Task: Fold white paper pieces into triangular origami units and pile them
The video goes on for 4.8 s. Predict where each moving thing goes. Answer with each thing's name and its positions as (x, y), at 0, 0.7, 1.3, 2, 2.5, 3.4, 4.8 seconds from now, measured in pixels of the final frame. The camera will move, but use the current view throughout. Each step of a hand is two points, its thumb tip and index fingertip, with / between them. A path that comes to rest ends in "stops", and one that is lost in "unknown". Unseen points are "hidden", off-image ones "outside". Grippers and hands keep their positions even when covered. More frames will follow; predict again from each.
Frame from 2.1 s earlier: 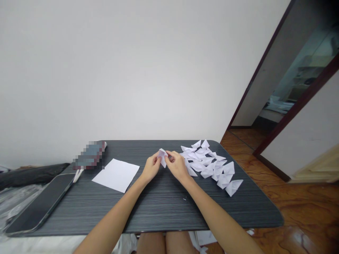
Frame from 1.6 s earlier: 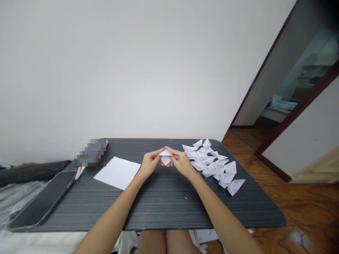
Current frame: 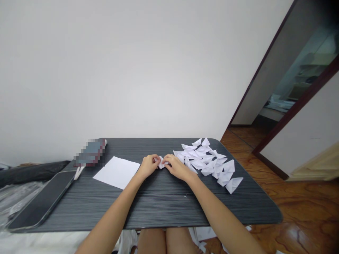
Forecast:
left hand: (160, 162)/(161, 162) (157, 164)/(160, 165) (156, 164)/(158, 166) (155, 161)/(156, 163) (154, 162)/(154, 163) (159, 163)/(159, 161) (159, 163)/(159, 164)

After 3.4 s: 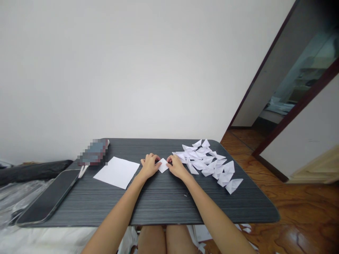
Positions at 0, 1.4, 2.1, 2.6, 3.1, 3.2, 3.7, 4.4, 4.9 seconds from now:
folded white origami paper: (163, 165) (165, 162) (166, 162) (167, 163) (166, 157) (167, 157) (165, 156) (168, 156) (165, 157)
left hand: (161, 163)/(161, 161) (161, 163)/(161, 164) (159, 164)/(158, 163) (162, 165)/(168, 164) (166, 159)/(166, 161) (165, 158)/(167, 160) (164, 158)/(166, 155) (167, 159)/(169, 157) (163, 155)/(165, 154)
right hand: (168, 164)/(167, 162) (169, 164)/(169, 163) (174, 164)/(171, 163) (174, 164)/(165, 160) (167, 160)/(170, 157) (165, 158)/(167, 159) (166, 158)/(165, 159) (169, 153)/(167, 160) (165, 155)/(166, 153)

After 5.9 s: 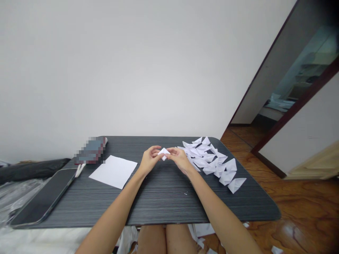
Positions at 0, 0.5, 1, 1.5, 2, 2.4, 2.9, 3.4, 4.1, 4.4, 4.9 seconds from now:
folded white origami paper: (164, 153) (166, 158) (167, 159) (165, 160) (165, 160) (164, 161) (164, 158) (165, 158) (165, 162) stops
left hand: (165, 155)/(163, 149) (170, 165)/(170, 163) (172, 164)/(170, 165) (164, 156)/(165, 155) (165, 157)/(166, 155) (165, 159)/(165, 157) (160, 154)/(160, 153) (161, 160)/(163, 157) (162, 163)/(166, 161) (164, 165)/(166, 163) (163, 164)/(165, 159)
right hand: (165, 155)/(166, 151) (167, 152)/(167, 155) (166, 153)/(167, 158) (165, 155)/(162, 156) (166, 155)/(163, 159) (165, 158)/(162, 159) (170, 153)/(164, 154) (174, 157)/(166, 155) (167, 163)/(164, 163) stops

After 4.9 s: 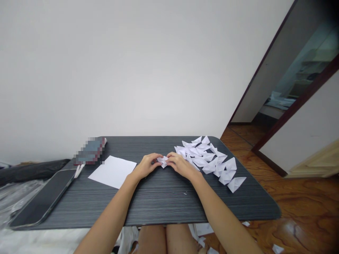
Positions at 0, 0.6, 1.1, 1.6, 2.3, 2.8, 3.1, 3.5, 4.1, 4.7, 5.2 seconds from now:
folded white origami paper: (164, 162) (165, 160) (165, 155) (163, 154) (163, 155) (165, 154) (165, 155) (164, 157) (164, 153) (165, 150) (165, 150)
left hand: (162, 163)/(164, 159) (161, 162)/(166, 159) (160, 158)/(164, 158) (164, 160)/(163, 151) (163, 157)/(165, 158) (162, 154)/(164, 159) (163, 156)/(162, 162) (160, 153)/(163, 163) (162, 157)/(164, 153) (161, 157)/(162, 154) (159, 156)/(164, 152)
right hand: (168, 163)/(164, 164) (169, 161)/(165, 162) (168, 160)/(168, 158) (167, 158)/(172, 159) (166, 158)/(173, 158) (167, 157)/(171, 155) (166, 155)/(165, 157) (166, 155)/(163, 157) (169, 154)/(168, 151) stops

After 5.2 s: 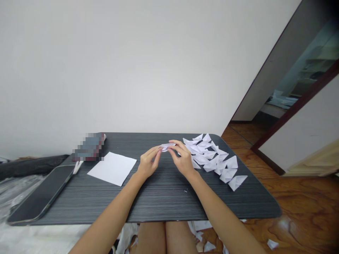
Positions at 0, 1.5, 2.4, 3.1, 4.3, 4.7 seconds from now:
folded white origami paper: (166, 147) (165, 152) (168, 154) (167, 159) stops
left hand: (160, 153)/(164, 149) (165, 154)/(168, 150) (167, 159)/(170, 156) (165, 157)/(167, 153) (166, 159)/(169, 160) (167, 160)/(172, 155)
right hand: (170, 150)/(167, 149) (168, 155)/(169, 150) (168, 155)/(170, 153) (167, 157)/(168, 156) (168, 157)/(170, 156) (168, 159)/(172, 157)

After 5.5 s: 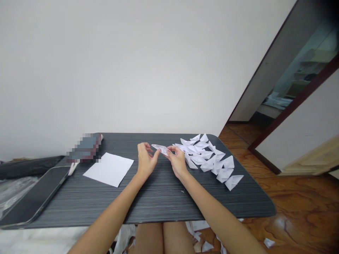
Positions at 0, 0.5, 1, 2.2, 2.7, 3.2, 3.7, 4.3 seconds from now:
folded white origami paper: (162, 150) (163, 151) (160, 153) (163, 161) (165, 161) (163, 162) stops
left hand: (159, 150)/(154, 146) (162, 154)/(164, 152) (157, 155)/(160, 156) (163, 160)/(164, 165) (162, 160)/(165, 164) (161, 161)/(162, 164) (164, 166)/(162, 168) (161, 158)/(161, 165)
right hand: (166, 151)/(168, 149) (161, 155)/(161, 154) (162, 156)/(159, 154) (162, 163)/(165, 164) (162, 163)/(164, 161) (163, 162)/(165, 165) (163, 165)/(166, 170) (167, 160)/(166, 166)

